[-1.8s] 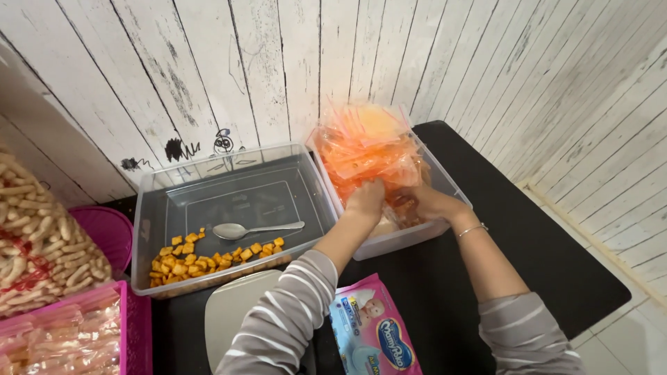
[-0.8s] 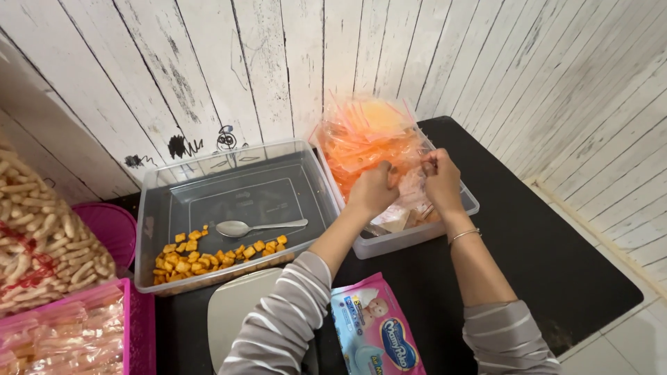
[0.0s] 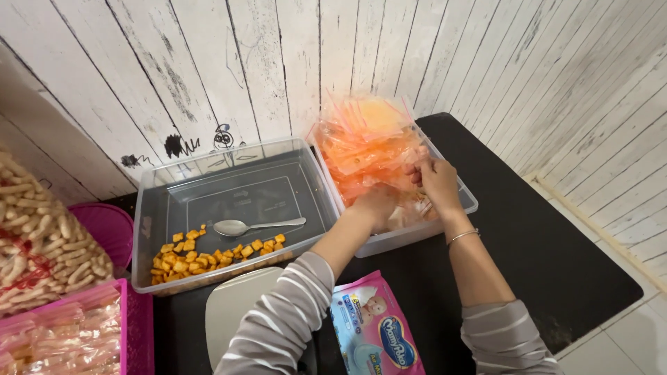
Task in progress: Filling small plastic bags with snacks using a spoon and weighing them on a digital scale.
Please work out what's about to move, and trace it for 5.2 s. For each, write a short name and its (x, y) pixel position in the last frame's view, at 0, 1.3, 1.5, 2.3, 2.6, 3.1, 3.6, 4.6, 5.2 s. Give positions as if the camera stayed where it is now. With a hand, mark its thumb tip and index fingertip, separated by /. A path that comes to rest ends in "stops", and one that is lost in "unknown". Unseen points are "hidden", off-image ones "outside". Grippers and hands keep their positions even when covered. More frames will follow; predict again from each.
empty clear zip bag: (406, 177) (414, 159) (420, 149) (410, 171) (407, 180) (412, 180) (408, 176) (414, 165) (415, 166)
left hand: (386, 215)/(396, 200) (403, 165)/(381, 147) (393, 162)/(373, 145) (387, 172)/(383, 159) (387, 175)/(386, 163) (408, 183)/(402, 169) (396, 165)/(398, 165) (401, 167)/(402, 164) (401, 173)/(409, 154)
right hand: (419, 154)/(406, 171) (434, 149)/(433, 143) (450, 145)/(452, 139) (419, 166)/(423, 166) (415, 209)/(422, 208) (407, 181)/(406, 175) (413, 175)/(414, 167) (428, 161)/(427, 161) (426, 165)/(432, 144)

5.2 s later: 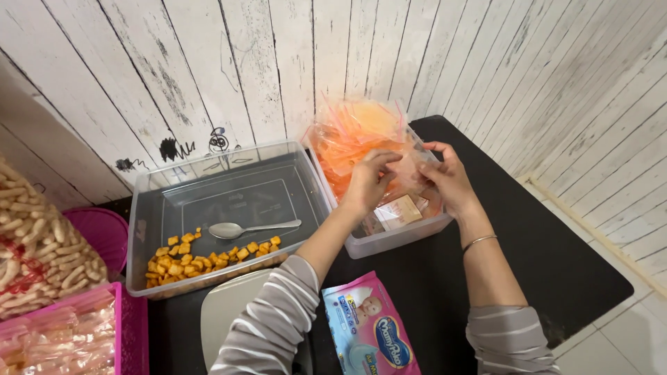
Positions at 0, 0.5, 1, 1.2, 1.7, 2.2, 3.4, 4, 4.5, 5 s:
clear zip bag of paper labels: (397, 213) (397, 213) (397, 213) (397, 213) (397, 213) (384, 217) (390, 199) (391, 204) (394, 191) (385, 194)
empty clear zip bag: (409, 168) (404, 162) (402, 134) (390, 127) (387, 133) hidden hidden hidden hidden hidden
left hand: (395, 175)/(402, 156) (389, 173)/(385, 133) (371, 144)/(381, 136) (368, 135)/(372, 126) (368, 156)/(373, 141) (363, 203)/(365, 204) (375, 206)/(381, 185) (370, 213)/(370, 198) (376, 200)/(375, 193) (385, 179)/(378, 182)
right hand: (419, 167)/(424, 146) (422, 166)/(429, 141) (424, 129)/(428, 124) (414, 124)/(403, 113) (409, 132)/(414, 135) (395, 217)/(402, 214) (422, 217)/(428, 203) (418, 230)/(419, 211) (417, 173)/(414, 176) (399, 164)/(398, 165)

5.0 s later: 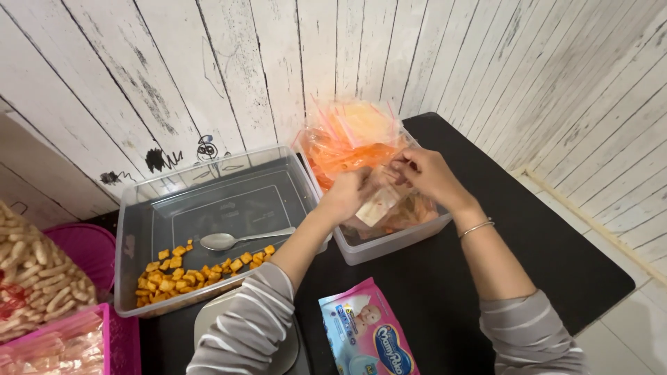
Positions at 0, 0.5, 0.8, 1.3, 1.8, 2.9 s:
clear zip bag of paper labels: (379, 201) (405, 168) (414, 160) (404, 166) (401, 165) (396, 164)
left hand: (380, 181)/(373, 184) (379, 193)/(374, 184) (384, 191)/(375, 175) (377, 183)/(371, 165) (370, 172)/(372, 168) (358, 165)/(366, 162)
right hand: (393, 165)/(392, 167) (417, 161)/(425, 150) (433, 153)/(438, 148) (427, 155)/(424, 163) (436, 144)/(429, 153) (438, 147)/(438, 146)

